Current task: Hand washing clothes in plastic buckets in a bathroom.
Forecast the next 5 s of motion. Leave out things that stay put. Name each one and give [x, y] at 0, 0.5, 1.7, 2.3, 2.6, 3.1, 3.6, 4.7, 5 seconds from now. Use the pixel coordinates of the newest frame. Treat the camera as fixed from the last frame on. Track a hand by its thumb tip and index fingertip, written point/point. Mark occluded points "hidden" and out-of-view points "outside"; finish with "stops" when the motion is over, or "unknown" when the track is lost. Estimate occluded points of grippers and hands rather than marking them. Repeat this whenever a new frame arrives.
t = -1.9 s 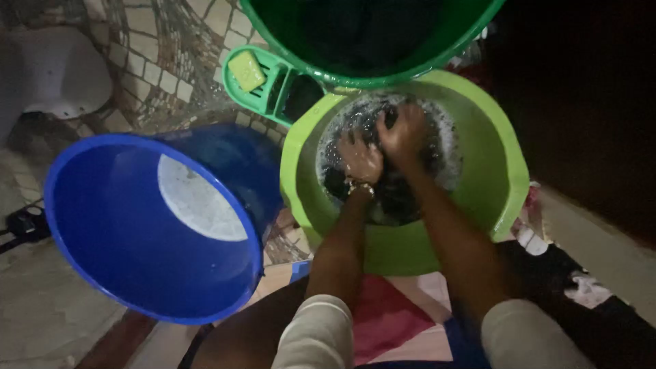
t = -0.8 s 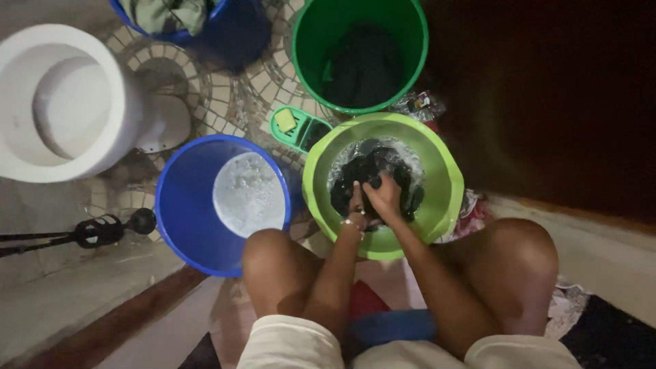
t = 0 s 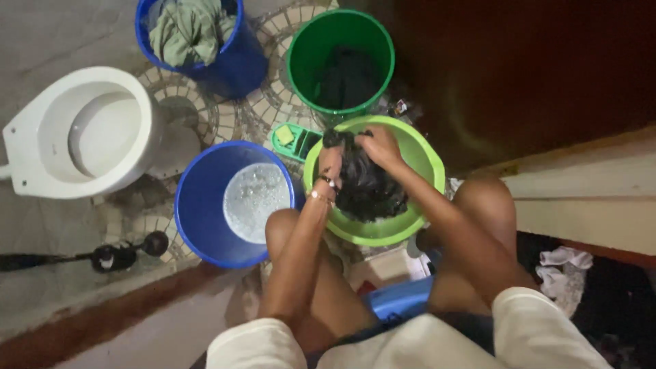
wet black garment: [364, 178] [364, 181] [359, 159] [359, 149] [363, 154] [366, 146] [364, 159] [361, 146] [362, 128]
left hand: [340, 141]/[344, 146] [388, 162]/[378, 154] [338, 121]/[344, 116] [391, 168]/[386, 161] [391, 179]/[389, 178] [342, 120]/[370, 126] [358, 136]/[354, 143] [326, 123]/[346, 120] [343, 134]/[348, 138]
right hand: [358, 139]/[361, 135] [360, 146]/[364, 144] [358, 113]/[358, 123] [364, 154]/[390, 121] [377, 159]/[376, 149] [342, 181]/[336, 161] [369, 118]/[376, 148] [346, 161]/[357, 138] [345, 145]/[366, 156]

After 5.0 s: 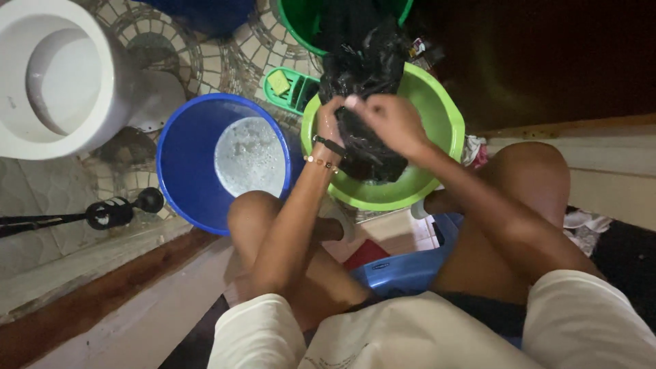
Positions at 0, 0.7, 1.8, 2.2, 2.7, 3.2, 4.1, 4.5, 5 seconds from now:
wet black garment: [365, 92] [381, 84] [377, 89] [363, 120] [358, 121] [371, 110] [365, 109] [365, 123] [384, 128]
left hand: [342, 98]/[348, 103] [338, 81]/[344, 69] [341, 106]/[342, 77] [359, 97]/[354, 102] [355, 84]/[352, 93] [357, 80]/[341, 72] [332, 72]/[328, 99] [334, 62]/[328, 88] [333, 80]/[360, 95]
right hand: [348, 114]/[370, 125] [426, 27]/[432, 13] [441, 47]/[453, 19] [380, 111]/[377, 95] [367, 128]/[369, 117] [378, 95]/[383, 81] [382, 109]/[399, 89] [378, 104]/[385, 83] [374, 88]/[367, 79]

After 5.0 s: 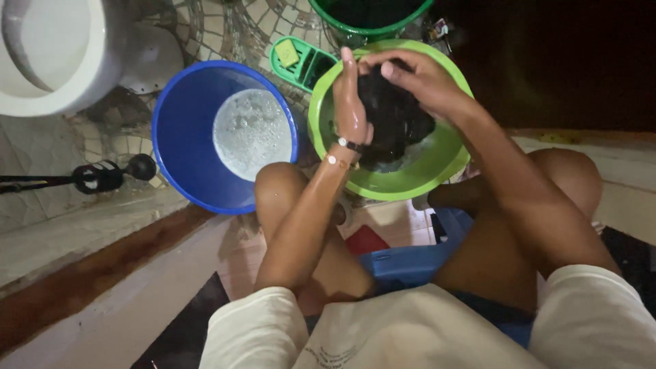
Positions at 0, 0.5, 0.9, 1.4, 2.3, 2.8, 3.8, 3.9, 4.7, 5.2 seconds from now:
wet black garment: [390, 115] [387, 94] [392, 103] [377, 121] [354, 98] [343, 97] [349, 96] [351, 91] [426, 80] [366, 75]
left hand: [343, 57]/[368, 77] [352, 46]/[361, 80] [350, 62]/[357, 77] [345, 63]/[351, 86] [284, 38]/[289, 72] [282, 45]/[284, 74] [273, 37]/[275, 66] [261, 36]/[267, 62] [435, 107]/[405, 78] [314, 47]/[321, 42]
right hand: [384, 71]/[376, 60] [360, 92]/[371, 93] [356, 84]/[367, 91] [361, 70]/[364, 75] [376, 95]/[387, 40] [375, 145]/[372, 90] [371, 125]/[372, 74] [375, 116]/[378, 73] [455, 18]/[447, 33] [413, 49]/[432, 16]

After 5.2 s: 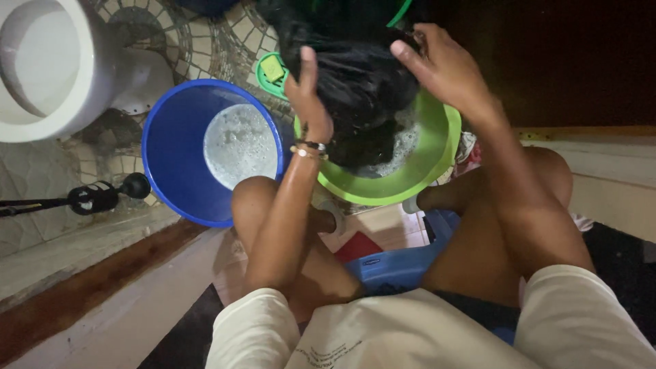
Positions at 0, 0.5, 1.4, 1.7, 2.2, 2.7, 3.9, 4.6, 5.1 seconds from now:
wet black garment: [355, 78] [365, 69] [385, 118] [396, 110] [390, 100] [398, 121] [389, 143] [392, 160] [384, 157]
left hand: [303, 52]/[312, 48] [331, 65]/[330, 49] [352, 54]/[386, 57] [382, 90]/[369, 68] [344, 55]/[360, 63] [353, 61]/[365, 90] [373, 112]/[355, 107] [365, 130]/[354, 134] [362, 132]/[354, 127]
right hand: [398, 51]/[416, 21] [405, 49]/[403, 28] [413, 118]/[410, 111] [423, 97]/[417, 89] [420, 53]/[418, 12] [377, 101]/[385, 97] [404, 109]/[412, 112] [395, 127]/[405, 124] [386, 136]/[403, 129]

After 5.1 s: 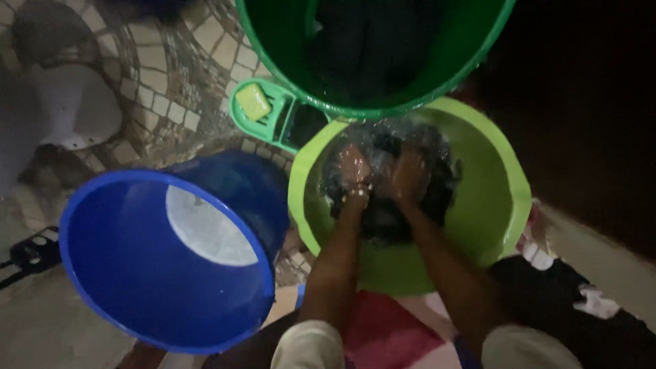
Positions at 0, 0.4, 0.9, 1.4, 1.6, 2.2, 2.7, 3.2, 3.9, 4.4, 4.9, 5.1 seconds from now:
wet black garment: [390, 187] [391, 203] [387, 217] [379, 285] [375, 300] [379, 258] [352, 274] [335, 242] [409, 231] [415, 256] [342, 298] [325, 245]
left hand: [359, 158]/[347, 152] [347, 162]/[342, 153] [338, 141]/[349, 160] [320, 195]/[338, 209] [305, 171]/[331, 197] [356, 182]/[363, 191] [293, 233]/[301, 280] [467, 299]/[449, 301] [302, 189]/[306, 159] [390, 245]/[399, 194] [297, 269]/[303, 239] [285, 225]/[284, 211]
right hand: [389, 160]/[409, 149] [387, 153]/[395, 141] [409, 190]/[391, 165] [396, 239]/[367, 207] [327, 332]/[339, 292] [364, 172]/[368, 187] [358, 197]/[336, 190] [394, 199]/[386, 197] [483, 207]/[492, 219] [425, 197]/[422, 201] [373, 266]/[361, 216] outside/[296, 312]

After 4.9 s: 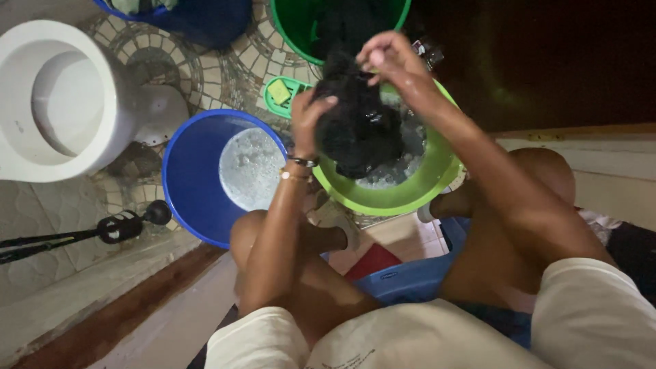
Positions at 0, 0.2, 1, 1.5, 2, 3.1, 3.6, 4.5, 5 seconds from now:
wet black garment: [357, 121] [347, 128] [393, 133] [402, 153] [417, 166] [417, 173] [403, 166] [411, 163] [420, 146]
left hand: [332, 101]/[335, 96] [323, 105]/[322, 104] [394, 141]/[369, 126] [409, 163]/[381, 144] [408, 177]/[405, 150] [422, 184]/[403, 164] [407, 166]/[403, 157] [402, 152]/[401, 156] [422, 180]/[425, 163]
right hand: [372, 61]/[369, 57] [344, 150]/[337, 50] [398, 122]/[422, 104] [414, 151]/[433, 137] [439, 178]/[452, 195] [443, 168]/[456, 171] [408, 163]/[409, 158] [419, 100]/[405, 113] [414, 114]/[405, 89]

